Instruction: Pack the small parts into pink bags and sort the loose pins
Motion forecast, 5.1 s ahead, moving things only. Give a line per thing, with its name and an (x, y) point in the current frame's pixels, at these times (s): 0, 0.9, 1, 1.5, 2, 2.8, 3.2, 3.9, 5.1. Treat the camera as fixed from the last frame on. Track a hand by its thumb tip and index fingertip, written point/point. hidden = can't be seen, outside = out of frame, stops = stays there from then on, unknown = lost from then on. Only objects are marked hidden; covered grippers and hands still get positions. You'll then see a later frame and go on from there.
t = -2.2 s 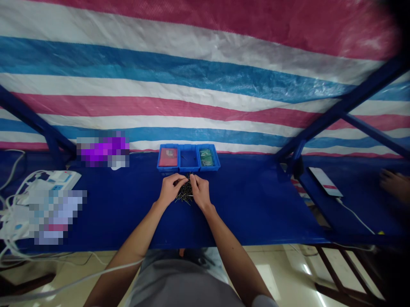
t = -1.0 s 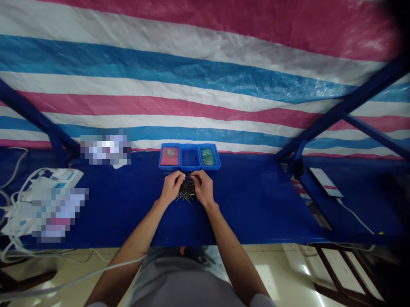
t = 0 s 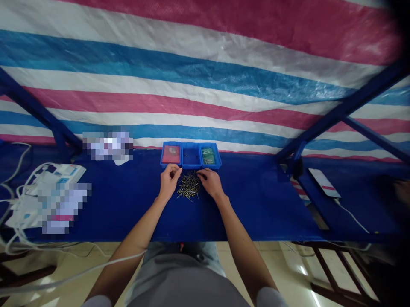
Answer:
left hand: (181, 169)/(179, 171) (184, 171)/(185, 168) (185, 171)/(186, 170) (186, 173)/(187, 176) (187, 174)/(187, 177) (188, 175)/(186, 182) (187, 174)/(184, 184) (188, 176)/(188, 182) (188, 175)/(188, 181)
right hand: (199, 175)/(196, 173) (197, 170)/(194, 172) (194, 170)/(191, 172) (192, 174)/(189, 175) (199, 173)/(194, 175) (190, 177)/(188, 182) (191, 177)/(186, 178) (192, 176)/(188, 179) (192, 175)/(191, 182)

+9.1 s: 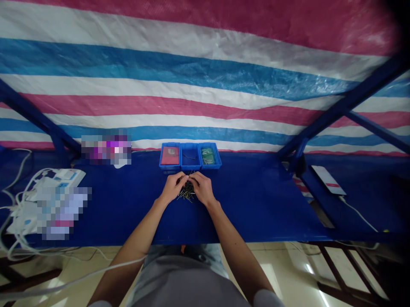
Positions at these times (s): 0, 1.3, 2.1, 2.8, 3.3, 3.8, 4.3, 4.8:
right hand: (190, 178)/(186, 178) (191, 177)/(186, 178) (191, 177)/(187, 177) (191, 177)/(188, 175) (193, 175)/(190, 178) (192, 175)/(191, 177) (193, 175)/(190, 177) (194, 174)/(195, 183)

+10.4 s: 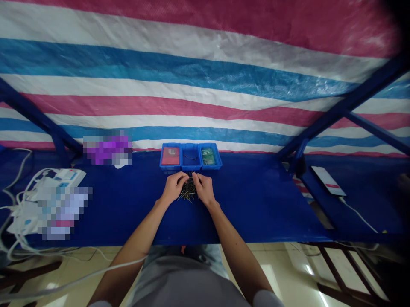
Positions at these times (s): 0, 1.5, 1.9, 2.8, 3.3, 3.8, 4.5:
small metal pin: (190, 177) (191, 158) hidden hidden hidden hidden hidden
left hand: (188, 176)/(188, 181) (180, 171)/(180, 180) (180, 171)/(181, 178) (180, 171)/(182, 177) (185, 174)/(187, 176) (188, 176)/(188, 181) (187, 176)/(187, 182)
right hand: (194, 174)/(197, 186) (192, 158)/(191, 157) (203, 171)/(200, 171) (204, 177)/(199, 179) (191, 172)/(185, 172) (191, 176)/(186, 176) (190, 177)/(188, 182)

